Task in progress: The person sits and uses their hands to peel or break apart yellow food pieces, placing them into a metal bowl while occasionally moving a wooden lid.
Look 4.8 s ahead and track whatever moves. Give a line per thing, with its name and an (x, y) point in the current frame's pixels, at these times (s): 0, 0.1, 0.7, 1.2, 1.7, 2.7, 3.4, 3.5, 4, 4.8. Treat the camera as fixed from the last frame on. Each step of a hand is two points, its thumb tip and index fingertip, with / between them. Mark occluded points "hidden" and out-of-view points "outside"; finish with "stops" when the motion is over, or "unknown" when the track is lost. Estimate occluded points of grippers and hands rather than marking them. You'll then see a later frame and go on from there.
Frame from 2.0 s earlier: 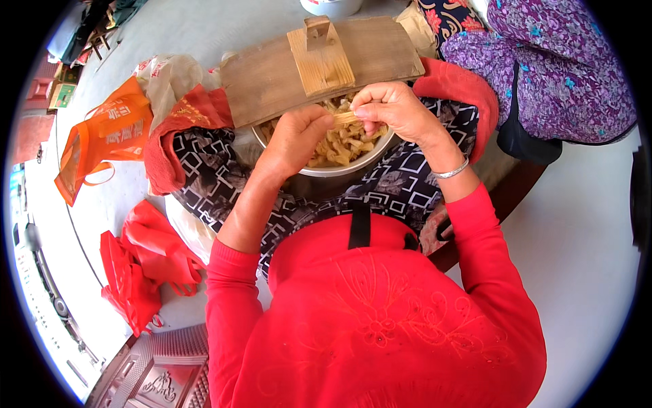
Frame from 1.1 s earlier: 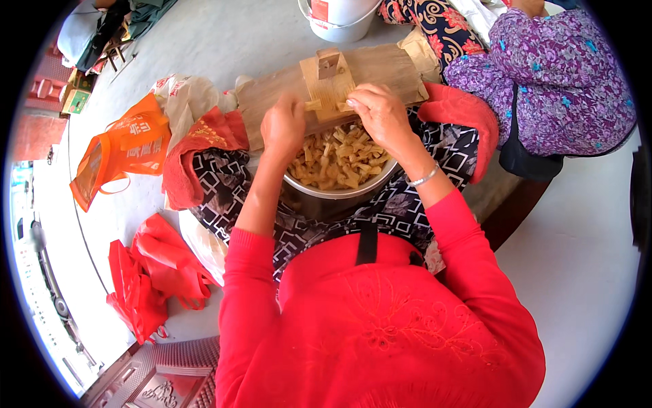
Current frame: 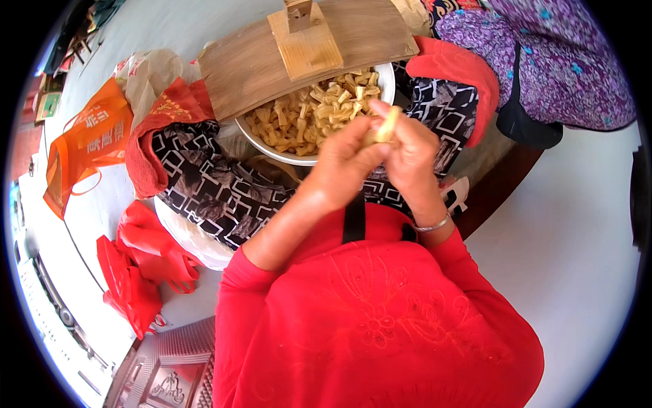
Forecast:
yellow tofu skin strip: (385, 128) (363, 132) (342, 121) (312, 125) (328, 90) (299, 161) (333, 108) (330, 114) (342, 136) (328, 111)
left hand: (387, 149)/(391, 137) (356, 155)/(358, 154) (337, 130)/(333, 113) (300, 137)/(297, 130) (312, 96)/(317, 105) (307, 96)/(313, 99) (342, 126)/(344, 129) (340, 130)/(341, 136) (327, 140)/(335, 122) (314, 125)/(316, 129)
right hand: (376, 127)/(377, 104) (358, 125)/(358, 116) (337, 132)/(335, 130) (355, 102)/(354, 76) (348, 74)/(342, 76) (307, 88)/(313, 84) (336, 109)/(341, 111) (336, 114)/(346, 118) (341, 133)/(324, 139) (339, 114)/(341, 105)

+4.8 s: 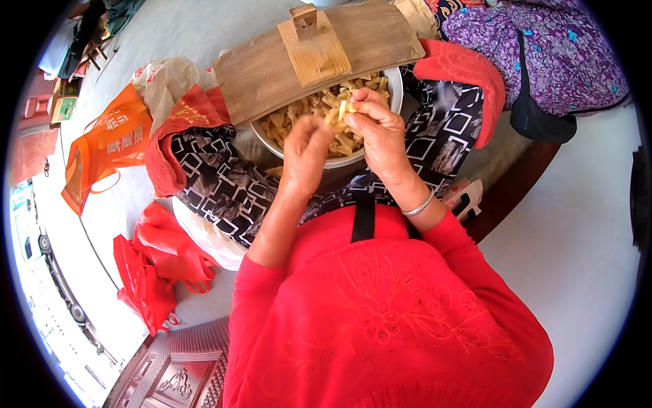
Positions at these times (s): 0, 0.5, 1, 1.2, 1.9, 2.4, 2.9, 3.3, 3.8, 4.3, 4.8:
yellow tofu skin strip: (338, 114) (326, 119) (336, 109) (344, 105) (316, 62) (307, 61) (238, 49) (358, 113) (343, 157) (353, 111) (360, 149)
left hand: (325, 128)/(327, 132) (310, 125)/(307, 123) (325, 119)/(321, 118) (334, 112)/(331, 122) (298, 61)/(301, 66) (298, 55)/(296, 61) (226, 48)/(248, 45) (348, 116)/(353, 101) (337, 123)/(334, 137) (355, 130)/(361, 128) (344, 155)/(349, 135)
right hand: (349, 117)/(350, 108) (349, 109)/(339, 95) (349, 106)/(344, 104) (351, 113)/(347, 101) (338, 54)/(336, 53) (342, 54)/(341, 50) (375, 73)/(350, 72) (363, 121)/(368, 91) (357, 161)/(363, 167) (355, 109)/(351, 103) (354, 146)/(344, 153)

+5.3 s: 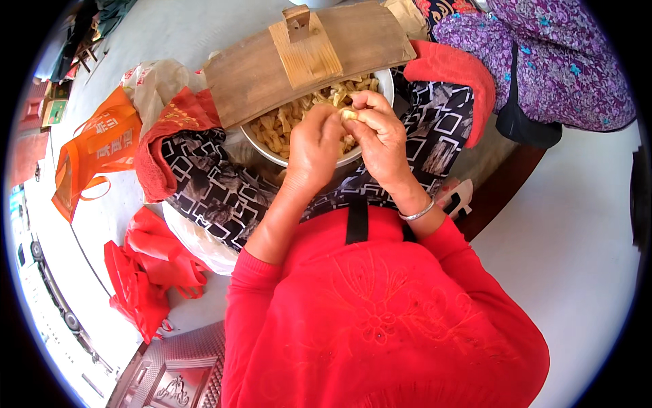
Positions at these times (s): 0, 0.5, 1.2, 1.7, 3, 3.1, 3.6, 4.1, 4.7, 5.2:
yellow tofu skin strip: (347, 114) (334, 120) (311, 68) (284, 68) (356, 157) (375, 115) (348, 113) (342, 106) (327, 115) (308, 67)
left hand: (338, 120)/(339, 120) (319, 132)/(316, 125) (291, 71)/(295, 70) (279, 68)/(282, 69) (342, 106)/(347, 115) (347, 107)/(361, 108) (334, 123)/(336, 111) (336, 114)/(335, 109) (321, 120)/(320, 113) (292, 67)/(294, 69)
right hand: (349, 122)/(349, 116) (350, 104)/(340, 92) (336, 60)/(334, 61) (339, 70)/(332, 61) (343, 154)/(339, 157) (352, 116)/(339, 106) (345, 115)/(345, 118) (344, 118)/(340, 112) (335, 106)/(328, 98) (331, 59)/(328, 62)

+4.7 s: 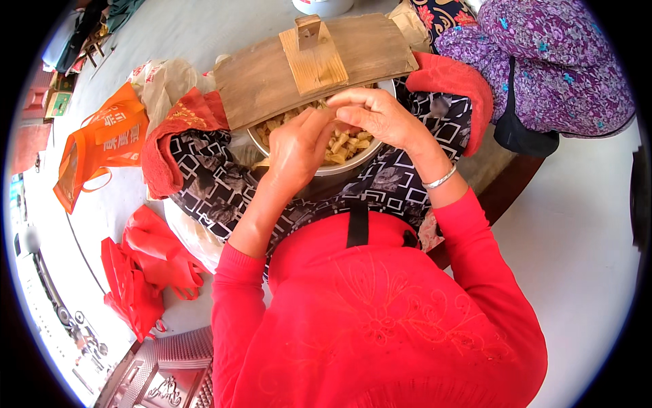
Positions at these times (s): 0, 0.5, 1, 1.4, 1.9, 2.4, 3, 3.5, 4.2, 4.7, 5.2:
yellow tofu skin strip: (334, 120) (317, 73) (302, 77) (329, 165) (344, 112) (346, 137) (346, 125) (331, 130) (331, 132) (328, 82) (334, 87)
left hand: (328, 124)/(328, 118) (301, 73)/(303, 75) (296, 75)/(290, 74) (327, 104)/(330, 114) (347, 132)/(351, 133) (333, 145)/(339, 127) (336, 128)/(337, 131) (321, 139)/(317, 142) (328, 137)/(326, 153) (312, 87)/(314, 88) (318, 109)/(333, 116)
right hand: (342, 111)/(335, 104) (339, 66)/(337, 69) (345, 70)/(343, 66) (331, 93)/(344, 100) (343, 111)/(334, 98) (340, 137)/(338, 148) (346, 132)/(345, 128) (347, 122)/(344, 98) (347, 126)/(341, 125) (346, 74)/(343, 78) (356, 108)/(348, 88)

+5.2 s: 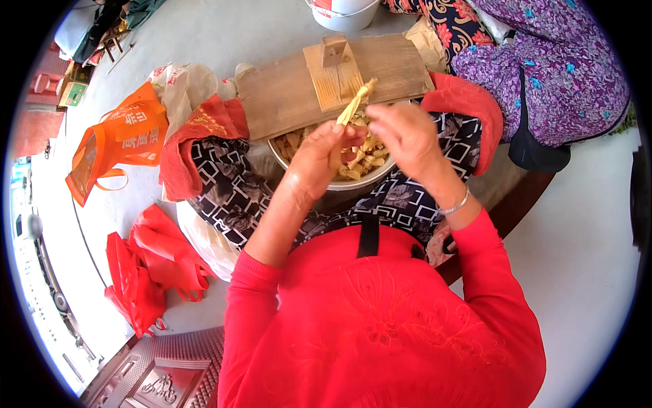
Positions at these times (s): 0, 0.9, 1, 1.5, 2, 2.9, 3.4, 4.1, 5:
yellow tofu skin strip: (354, 104) (351, 144) (357, 142) (352, 146) (352, 148) (356, 144) (458, 352) hidden (353, 175)
left hand: (338, 125)/(352, 132) (350, 153)/(345, 150) (349, 147)/(343, 148) (350, 148)/(350, 146) (350, 158)/(351, 150) (346, 147)/(350, 140) (433, 369)/(430, 322) (414, 305)/(414, 271) (340, 180)/(335, 205)
right hand: (374, 126)/(368, 107) (356, 156)/(352, 149) (364, 140)/(355, 139) (354, 130)/(354, 133) (355, 147)/(354, 152) (361, 148)/(359, 149) (427, 349)/(384, 340) (405, 267)/(382, 265) (368, 174)/(361, 166)

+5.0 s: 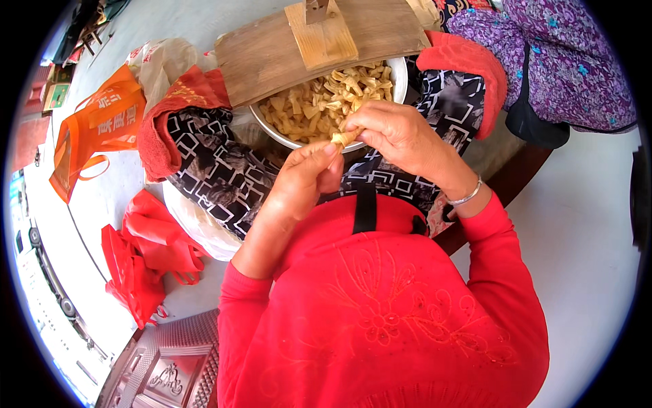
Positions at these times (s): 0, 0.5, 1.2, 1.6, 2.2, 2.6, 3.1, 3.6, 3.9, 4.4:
yellow tofu skin strip: (344, 138) (340, 149) (337, 65) (328, 38) hidden hidden hidden hidden hidden hidden
yellow tofu skin strip: hidden hidden hidden hidden hidden hidden hidden (299, 197) (366, 155) (362, 100)
left hand: (330, 143)/(326, 172) (307, 154)/(308, 141) (316, 71)/(319, 68) (311, 38)/(315, 38) (289, 92)/(292, 86) (290, 163)/(288, 157) (295, 154)/(294, 143) (381, 198)/(387, 188) (334, 161)/(334, 164) (363, 124)/(354, 94)
right hand: (362, 136)/(354, 127) (362, 151)/(357, 142) (356, 63)/(350, 62) (343, 32)/(340, 33) (366, 82)/(366, 73) (353, 116)/(354, 113) (357, 113)/(355, 111) (388, 185)/(359, 173) (395, 163)/(400, 162) (395, 126)/(402, 127)

